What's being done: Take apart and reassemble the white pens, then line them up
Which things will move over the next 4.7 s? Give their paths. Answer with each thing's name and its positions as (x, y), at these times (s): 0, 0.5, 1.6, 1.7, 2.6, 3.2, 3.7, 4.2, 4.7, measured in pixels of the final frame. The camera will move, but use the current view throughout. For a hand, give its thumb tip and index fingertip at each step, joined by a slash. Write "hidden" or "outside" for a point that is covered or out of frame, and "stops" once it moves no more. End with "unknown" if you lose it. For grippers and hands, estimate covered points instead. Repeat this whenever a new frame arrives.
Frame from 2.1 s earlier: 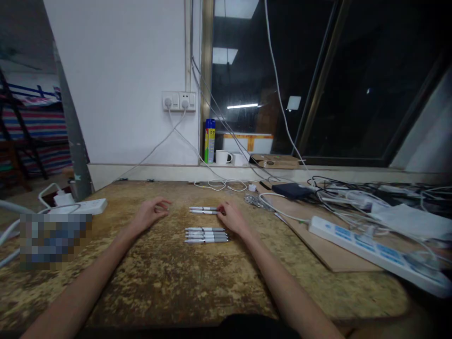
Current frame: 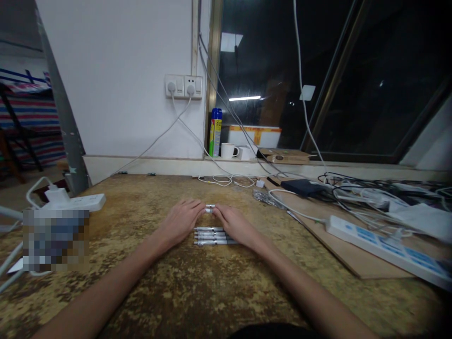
left hand: (206, 211)/(205, 214) (205, 212)/(206, 216) (207, 212)/(207, 215) (207, 212)/(207, 215) (205, 209)/(202, 223) (208, 212)/(204, 229) (206, 214)/(208, 225) (203, 209)/(207, 207) (204, 213)/(210, 211)
right hand: (215, 211)/(214, 218) (215, 212)/(214, 215) (213, 214)/(211, 210) (214, 212)/(212, 210) (215, 212)/(214, 209) (218, 214)/(217, 215) (222, 211)/(220, 211) (227, 201)/(225, 199) (217, 208)/(216, 211)

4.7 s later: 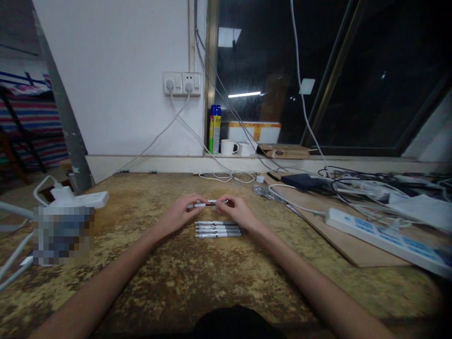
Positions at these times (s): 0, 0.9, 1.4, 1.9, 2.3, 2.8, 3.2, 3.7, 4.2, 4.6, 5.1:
white pen with grey grip: (205, 204) (196, 201) (195, 200) (195, 197) (194, 195) (194, 196) (195, 196) (195, 195) (194, 195) (202, 201) (203, 203)
left hand: (204, 208)/(209, 206) (201, 201)/(203, 200) (197, 203)/(200, 199) (197, 198)/(198, 196) (196, 198)/(196, 195) (196, 198)/(196, 196) (197, 198)/(197, 196) (196, 197)/(197, 195) (197, 196)/(198, 195) (202, 204)/(204, 201) (202, 205)/(205, 202)
right hand: (216, 203)/(216, 206) (225, 193)/(224, 203) (232, 189)/(231, 202) (226, 195)/(226, 196) (227, 194)/(227, 194) (229, 190)/(226, 199) (231, 188)/(228, 201) (228, 190)/(226, 204) (227, 191)/(227, 206) (217, 202)/(218, 206) (217, 203)/(216, 199)

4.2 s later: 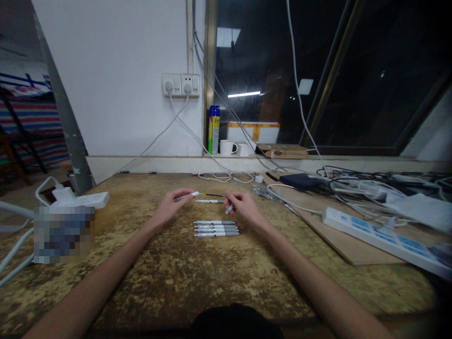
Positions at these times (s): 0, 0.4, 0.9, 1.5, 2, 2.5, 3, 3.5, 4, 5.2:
white pen with grey grip: (193, 195) (201, 201) (201, 203) (199, 197) (199, 198) (205, 200) stops
left hand: (195, 196)/(197, 195) (200, 203)/(203, 201) (200, 205)/(204, 202) (197, 199)/(199, 197) (199, 200)/(200, 198) (201, 202)/(204, 199) (203, 206)/(206, 203) stops
right hand: (225, 191)/(225, 205) (216, 202)/(216, 206) (215, 202)/(214, 199) (225, 193)/(225, 191) (223, 195)/(222, 192) (214, 201)/(212, 198) (215, 199)/(212, 203) (216, 198)/(212, 201) (217, 201)/(213, 201) (215, 202)/(212, 200)

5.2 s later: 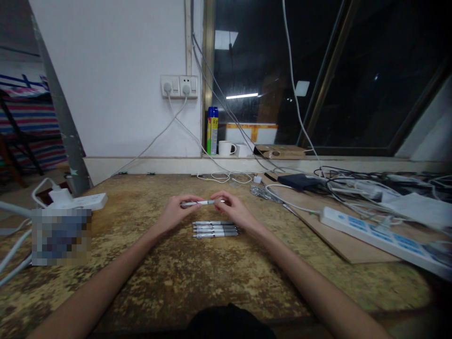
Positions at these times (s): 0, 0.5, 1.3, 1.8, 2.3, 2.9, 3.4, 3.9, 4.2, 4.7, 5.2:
white pen with grey grip: (204, 202) (204, 203) (203, 202) (210, 198) (230, 200) (232, 199) (234, 197) stops
left hand: (203, 205)/(205, 202) (203, 205)/(205, 203) (203, 205)/(202, 195) (207, 203)/(210, 201) (192, 197)/(196, 196) (192, 197)/(197, 199) (193, 199)/(197, 200) stops
right hand: (214, 202)/(211, 200) (214, 203)/(210, 202) (215, 199)/(210, 201) (213, 196)/(207, 197) (242, 180)/(240, 187) (248, 178)/(248, 190) (250, 178)/(245, 183) (252, 177)/(245, 180) stops

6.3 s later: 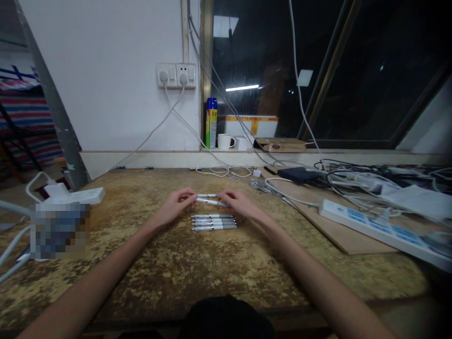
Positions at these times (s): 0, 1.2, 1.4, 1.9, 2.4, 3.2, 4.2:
white pen with grey grip: (212, 202) (213, 213) stops
left hand: (199, 196)/(200, 201) (206, 196)/(208, 195) (213, 197)/(212, 196) (210, 200)/(210, 200) (204, 200)/(207, 201) (206, 200)/(206, 202) (204, 197)/(203, 205)
right hand: (218, 195)/(218, 203) (223, 206)/(223, 213) (225, 201)/(224, 207) (218, 203)/(217, 205) (221, 201)/(217, 202) (214, 200)/(213, 203) (219, 199)/(216, 196)

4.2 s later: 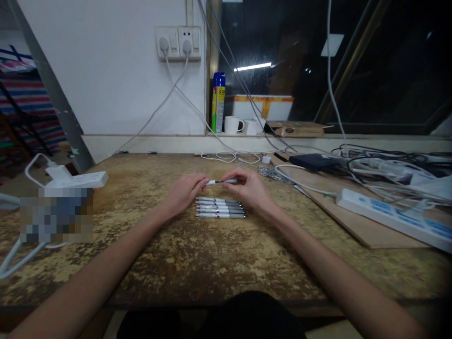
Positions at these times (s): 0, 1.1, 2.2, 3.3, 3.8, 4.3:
white pen with grey grip: (214, 182) (210, 177) (199, 176) (203, 174) (207, 177) (209, 181)
left hand: (208, 181)/(207, 190) (204, 181)/(215, 175) (198, 179)/(202, 175) (205, 177)/(208, 174) (206, 180)/(212, 176) (208, 183)/(213, 179)
right hand: (224, 184)/(222, 181) (231, 173)/(229, 183) (239, 168)/(238, 166) (246, 164)/(243, 177) (236, 169)/(234, 181) (227, 177)/(226, 188)

